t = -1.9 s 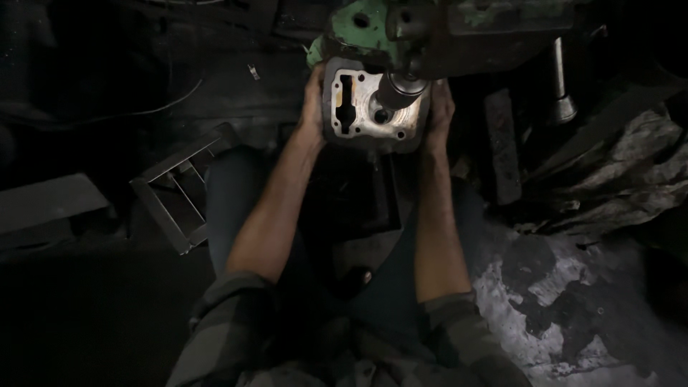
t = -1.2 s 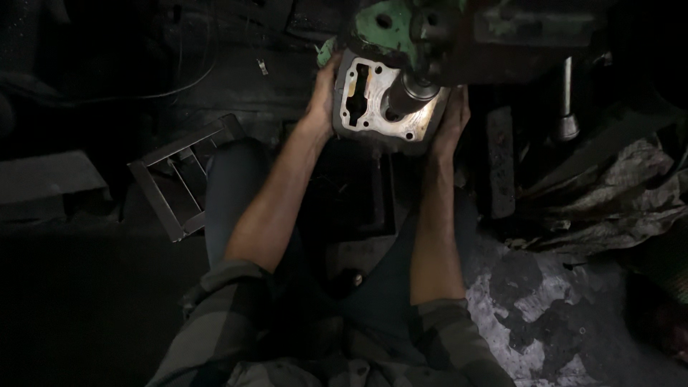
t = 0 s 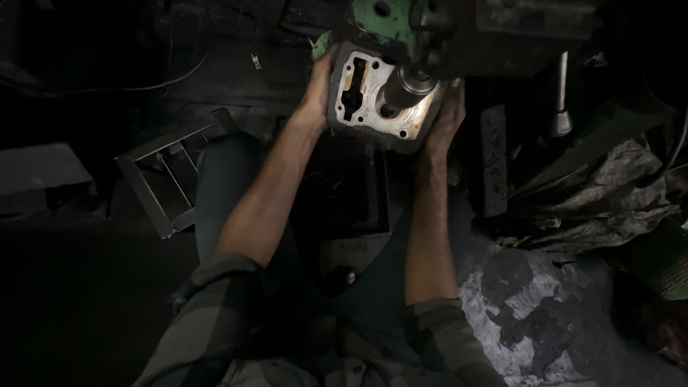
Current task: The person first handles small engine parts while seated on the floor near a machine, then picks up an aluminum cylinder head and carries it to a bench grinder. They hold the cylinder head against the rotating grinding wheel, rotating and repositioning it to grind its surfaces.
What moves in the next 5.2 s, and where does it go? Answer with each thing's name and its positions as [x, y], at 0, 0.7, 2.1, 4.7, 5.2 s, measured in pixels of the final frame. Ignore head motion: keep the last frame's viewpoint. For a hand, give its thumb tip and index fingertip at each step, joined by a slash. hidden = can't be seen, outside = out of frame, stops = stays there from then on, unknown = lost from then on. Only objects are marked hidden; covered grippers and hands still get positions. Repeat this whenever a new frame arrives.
finned aluminum cylinder head: [385, 99] [389, 95] [314, 191] hidden hidden
left hand: [330, 46]/[356, 48] [339, 39]/[364, 42] [84, 129]/[127, 159] unknown
right hand: [459, 83]/[452, 59] [467, 75]/[452, 54] [305, 255]/[313, 235] unknown

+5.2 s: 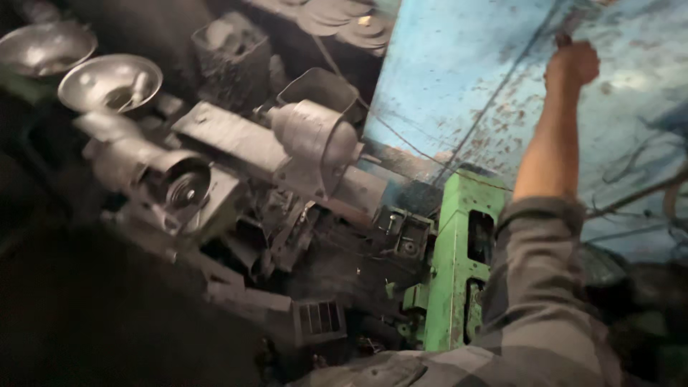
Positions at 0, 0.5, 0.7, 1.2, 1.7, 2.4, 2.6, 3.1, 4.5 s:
finned aluminum cylinder head: hidden hidden hidden hidden outside outside outside outside [18, 224]
right hand: [559, 23]/[567, 49] [331, 258]/[328, 253] [263, 356]/[248, 346] [189, 311]/[180, 301] outside [76, 328]/[81, 322] [118, 300]/[119, 293] [101, 265]/[101, 255] [52, 231]/[60, 226]

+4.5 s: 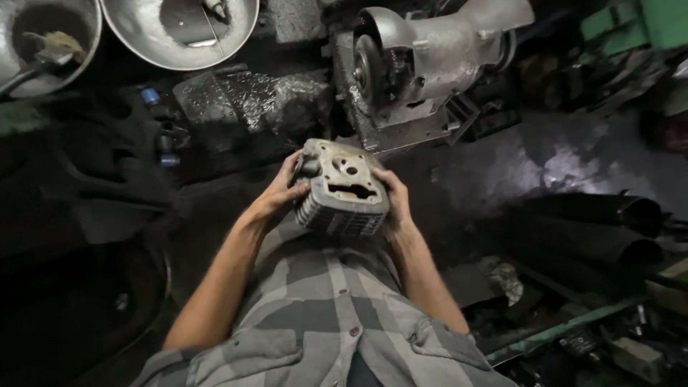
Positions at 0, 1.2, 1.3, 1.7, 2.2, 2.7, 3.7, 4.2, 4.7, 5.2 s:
finned aluminum cylinder head: [342, 189] [367, 166] [368, 165] [353, 161] [360, 162] [356, 157] [356, 167] [351, 164] [391, 192] [401, 169]
left hand: [310, 185]/[308, 149] [343, 141]/[343, 125] [342, 143]/[341, 128] [328, 149]/[322, 121] [338, 140]/[333, 121] [334, 139]/[328, 121] [336, 152]/[333, 126] [332, 152]/[330, 121] [369, 182]/[385, 163] [381, 150]/[400, 154]
right hand: [379, 170]/[357, 168] [402, 149]/[376, 144] [401, 149]/[376, 145] [390, 140]/[369, 143] [401, 147]/[372, 141] [398, 140]/[371, 138] [396, 153]/[367, 149] [392, 152]/[365, 147] [405, 196]/[461, 183] [389, 156]/[441, 135]

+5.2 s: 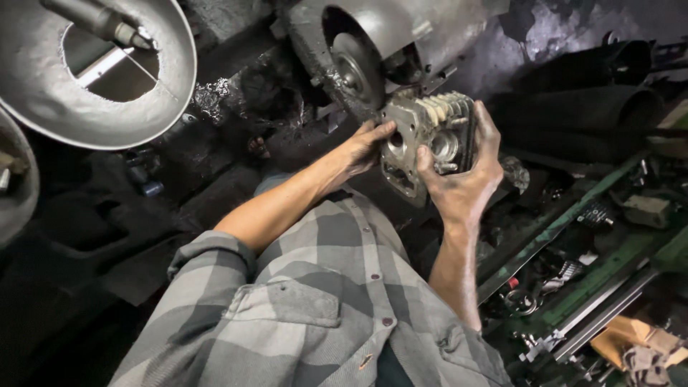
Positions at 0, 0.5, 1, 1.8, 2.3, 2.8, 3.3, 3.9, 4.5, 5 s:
finned aluminum cylinder head: [428, 145] [405, 135] [419, 136] [379, 140] [393, 152] [372, 152] [333, 134] [330, 116] [342, 174] [349, 169]
left hand: [392, 124]/[408, 115] [374, 119]/[397, 117] [387, 117]/[403, 104] [362, 139]/[354, 111] [391, 175]/[358, 116] [364, 180]/[331, 112] [323, 165]/[273, 104] [291, 125]/[283, 92] [339, 213]/[296, 147] [304, 194]/[298, 126]
right hand: [421, 146]/[479, 104] [393, 131]/[436, 93] [414, 144]/[466, 104] [413, 118]/[388, 121] [431, 123]/[404, 123] [416, 109]/[381, 117] [383, 75]/[339, 85] [386, 70]/[346, 78] [395, 137]/[368, 142] [392, 118]/[355, 130]

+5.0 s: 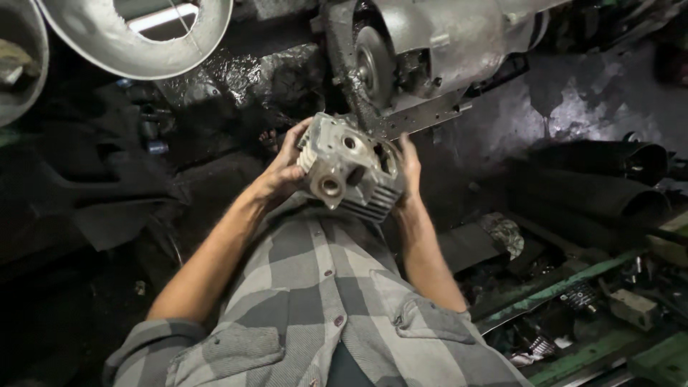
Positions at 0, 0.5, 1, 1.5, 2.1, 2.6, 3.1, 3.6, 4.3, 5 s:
finned aluminum cylinder head: [350, 169] [367, 148] [387, 161] [385, 183] [368, 176] [381, 159] [376, 149] [383, 162] [348, 148] [383, 160]
left hand: [300, 173]/[315, 115] [324, 141]/[336, 93] [352, 151]/[357, 110] [356, 202]/[361, 138] [320, 173]/[344, 123] [352, 147]/[345, 117] [349, 132]/[339, 110] [359, 172]/[344, 116] [331, 186]/[300, 108] [361, 155]/[350, 115]
right hand: [404, 135]/[366, 138] [412, 129]/[392, 127] [427, 147]/[407, 139] [441, 201]/[423, 177] [414, 160]/[390, 146] [420, 151]/[401, 132] [415, 135]/[390, 122] [419, 144]/[398, 136] [397, 112]/[384, 108] [425, 149]/[407, 141]

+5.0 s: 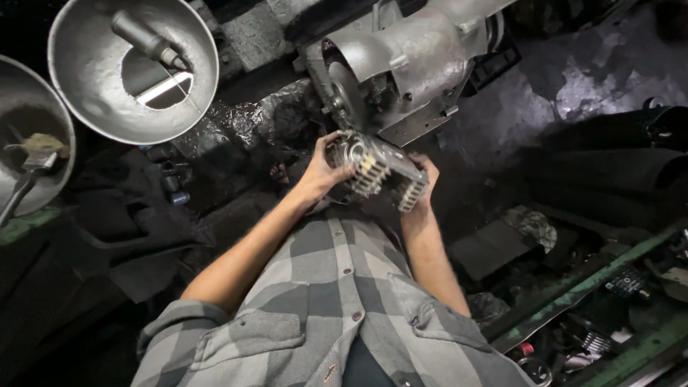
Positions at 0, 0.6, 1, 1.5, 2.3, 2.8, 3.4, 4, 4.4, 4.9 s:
finned aluminum cylinder head: [378, 171] [374, 159] [386, 174] [347, 165] [331, 162] [362, 172] [354, 166] [359, 165] [390, 192] [358, 201]
left hand: [355, 170]/[339, 134] [345, 143]/[339, 126] [363, 184]/[342, 137] [317, 193]/[297, 139] [294, 187]/[285, 146] [330, 185]/[322, 134] [324, 187]/[311, 131] [333, 173]/[325, 129] [357, 207]/[356, 144] [323, 249]/[313, 152]
right hand: [418, 153]/[399, 149] [411, 142]/[394, 140] [421, 154]/[403, 154] [389, 136]/[385, 138] [389, 120]/[375, 119] [400, 161]/[390, 151] [398, 152]/[397, 151] [399, 155]/[390, 148] [436, 191]/[417, 183] [404, 187]/[389, 162]

